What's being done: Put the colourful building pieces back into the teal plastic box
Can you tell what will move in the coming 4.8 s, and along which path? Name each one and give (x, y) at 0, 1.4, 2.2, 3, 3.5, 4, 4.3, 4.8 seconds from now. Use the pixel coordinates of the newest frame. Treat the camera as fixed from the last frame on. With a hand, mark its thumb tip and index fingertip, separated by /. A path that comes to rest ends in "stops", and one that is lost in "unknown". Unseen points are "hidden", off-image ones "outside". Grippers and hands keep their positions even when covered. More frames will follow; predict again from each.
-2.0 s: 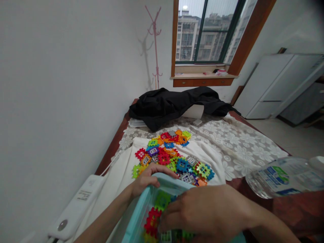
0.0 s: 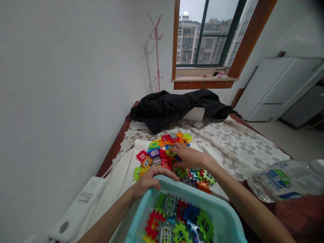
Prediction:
bunch of orange, red and green building pieces: (175, 156) (171, 150) (180, 142) (181, 234) (177, 224) stops
right hand: (175, 166)/(169, 154) (179, 151)/(168, 148) (184, 148)/(177, 144) outside (175, 164)/(172, 155) (184, 162)/(176, 156) (178, 159)/(174, 153) (174, 173)/(169, 163)

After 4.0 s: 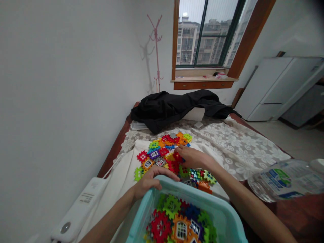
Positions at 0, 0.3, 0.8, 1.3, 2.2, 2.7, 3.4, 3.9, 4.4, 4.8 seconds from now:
teal plastic box: (184, 217) (184, 217) (184, 218) (184, 218) (183, 218) (183, 218) (184, 218) (184, 224) stops
bunch of red and mixed-colour building pieces: (178, 158) (175, 156) (174, 164) (179, 166) (179, 159) (178, 160) (187, 150) (190, 153) (195, 171) (198, 170)
right hand: (184, 162)/(176, 156) (178, 159)/(174, 153) (174, 173)/(170, 163) (185, 171)/(177, 163) (183, 164)/(177, 157) (181, 165)/(176, 156) (188, 155)/(185, 151) (195, 159)/(188, 155) (195, 169)/(189, 163) (194, 174)/(190, 166)

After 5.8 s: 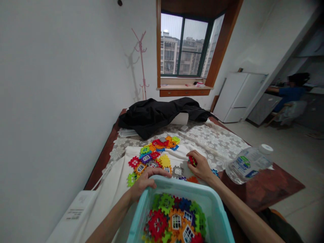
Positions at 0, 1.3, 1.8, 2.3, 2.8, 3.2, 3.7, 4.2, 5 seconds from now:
teal plastic box: (180, 216) (179, 222) (173, 224) (173, 226) (172, 225) (171, 226) (171, 227) (171, 227) (171, 230)
bunch of red and mixed-colour building pieces: (193, 161) (179, 227) (174, 231) (173, 231) (172, 232) (172, 232) (171, 233) (171, 234) (171, 236)
stack of blue and multicoloured building pieces: (213, 173) (211, 173) (205, 176) (200, 174) (199, 172) (197, 180) (198, 179) (189, 168) (178, 169)
left hand: (154, 189)/(169, 176) (154, 192)/(170, 181) (156, 206)/(167, 193) (156, 204)/(167, 193) (157, 204)/(166, 193) (157, 204)/(166, 193) (156, 205)/(167, 194) (158, 205)/(166, 194) (157, 209)/(167, 197)
right hand: (190, 164)/(187, 158) (212, 177)/(207, 169) (209, 180)/(207, 173) (200, 183)/(200, 178) (199, 177)/(198, 172) (194, 186)/(195, 181) (194, 183)/(197, 181) (189, 173)/(188, 169) (179, 174)/(178, 169)

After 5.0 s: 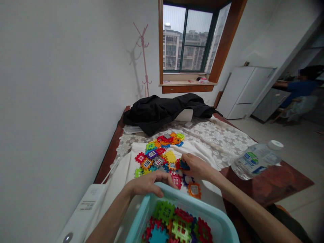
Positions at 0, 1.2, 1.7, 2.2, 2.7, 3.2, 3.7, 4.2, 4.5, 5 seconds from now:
teal plastic box: (180, 221) (181, 222) (181, 221) (180, 222) (179, 220) (177, 215) (179, 214) (187, 206) (187, 206) (185, 196)
bunch of red and mixed-colour building pieces: (180, 227) (181, 227) (181, 228) (180, 230) (178, 228) (180, 222) (182, 221) (184, 209) hidden hidden
stack of blue and multicoloured building pieces: (183, 164) (194, 184) (189, 176) (176, 180) (180, 155) (173, 166) (174, 162) (192, 164) (174, 209) (173, 203)
left hand: (165, 202)/(174, 191) (165, 201)/(174, 190) (161, 211)/(171, 194) (160, 214)/(168, 195) (162, 211)/(170, 194) (165, 203)/(174, 192) (165, 198)/(173, 187) (164, 185)/(169, 173) stops
right hand: (185, 169)/(183, 164) (194, 191)/(192, 183) (191, 185)/(187, 175) (174, 190)/(176, 183) (178, 163)/(180, 155) (174, 174)/(174, 164) (177, 173)/(174, 163) (189, 177)/(189, 158) (178, 155)/(172, 152) (175, 144)/(173, 143)

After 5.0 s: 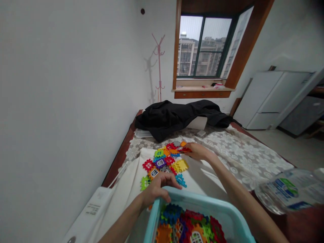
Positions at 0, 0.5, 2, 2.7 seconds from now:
teal plastic box: (196, 223) (196, 228) (197, 230) (197, 226)
small bunch of orange and red building pieces: (184, 148) (186, 146) (204, 239) (203, 237)
right hand: (185, 154)/(184, 153) (187, 149)/(189, 150) (190, 152)/(188, 147) (189, 148)/(190, 144)

